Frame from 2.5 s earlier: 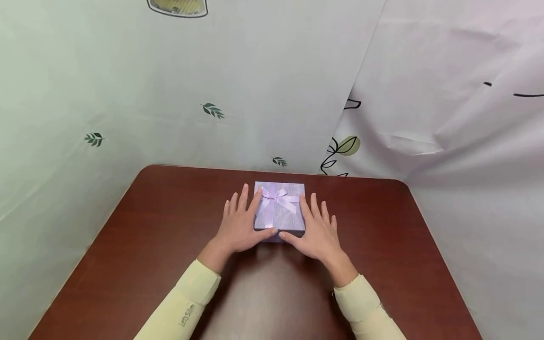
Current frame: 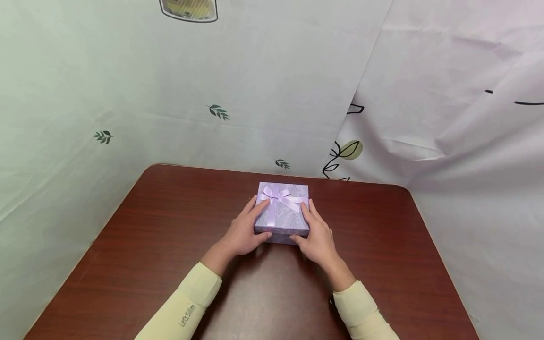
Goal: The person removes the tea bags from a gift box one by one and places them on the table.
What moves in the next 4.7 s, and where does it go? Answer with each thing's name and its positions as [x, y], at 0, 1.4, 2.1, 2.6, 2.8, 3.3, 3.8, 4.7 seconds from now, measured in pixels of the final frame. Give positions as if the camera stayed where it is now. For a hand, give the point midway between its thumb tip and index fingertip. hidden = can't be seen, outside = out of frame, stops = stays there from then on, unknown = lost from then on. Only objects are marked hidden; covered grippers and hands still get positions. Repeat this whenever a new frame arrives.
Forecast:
purple gift box lid with bow: [283, 208] [283, 205] [284, 204] [284, 202] [284, 201] [283, 196] [277, 194] [256, 192]
left hand: [266, 218] [267, 217] [260, 215] [263, 214] [264, 212] [269, 210] [263, 208] [244, 206]
right hand: [292, 222] [294, 219] [295, 217] [296, 217] [296, 216] [294, 211] [287, 207] [267, 204]

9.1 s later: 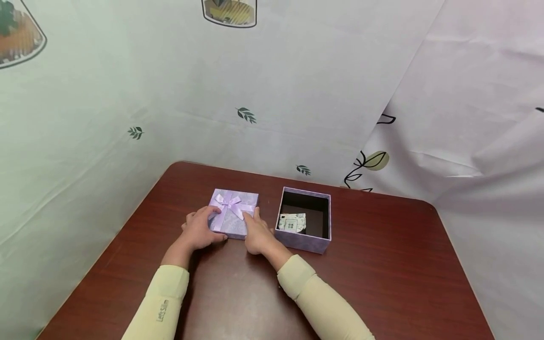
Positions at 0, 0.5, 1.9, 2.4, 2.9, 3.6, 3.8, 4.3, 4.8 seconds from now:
left hand: [216, 226] [218, 219] [235, 208] [254, 206] [272, 206] [283, 210] stops
right hand: [239, 227] [238, 219] [254, 201] [271, 200] [288, 201] [295, 204] [294, 205] [293, 208] [292, 213]

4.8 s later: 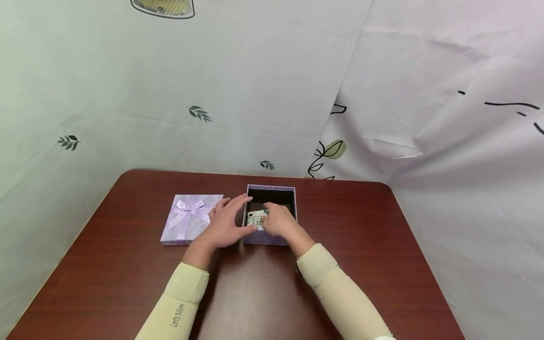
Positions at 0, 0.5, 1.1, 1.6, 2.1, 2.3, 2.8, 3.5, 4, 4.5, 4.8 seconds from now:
white and black tea bag: [258, 220] [258, 220] [256, 217] [254, 218] [255, 217] [256, 217] [261, 214] [275, 210] [287, 207] [296, 207] [302, 207]
right hand: [258, 212] [259, 213] [260, 212] [257, 217] [255, 217] [256, 216] [260, 213] [275, 207] [288, 205] [299, 205] [306, 205]

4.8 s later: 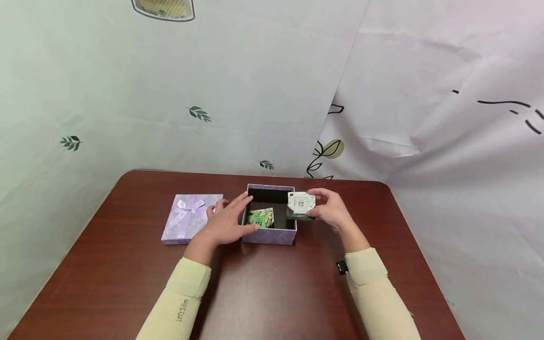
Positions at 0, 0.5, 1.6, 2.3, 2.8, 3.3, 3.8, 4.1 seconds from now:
white and black tea bag: [301, 206] [313, 206] [313, 216] stops
right hand: [305, 204] [318, 205] [318, 217] [321, 216] [321, 205] [304, 198] [283, 201] [273, 209]

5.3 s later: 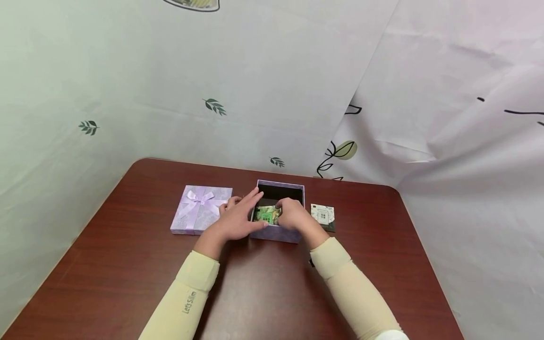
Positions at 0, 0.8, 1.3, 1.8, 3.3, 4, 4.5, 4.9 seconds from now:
light green and yellow tea bag: [269, 215] [266, 214] [264, 213] [265, 210] [295, 202] [313, 204] [327, 207] [341, 214]
right hand: [274, 216] [265, 213] [262, 213] [261, 209] [295, 200] [314, 203] [330, 206] [344, 212]

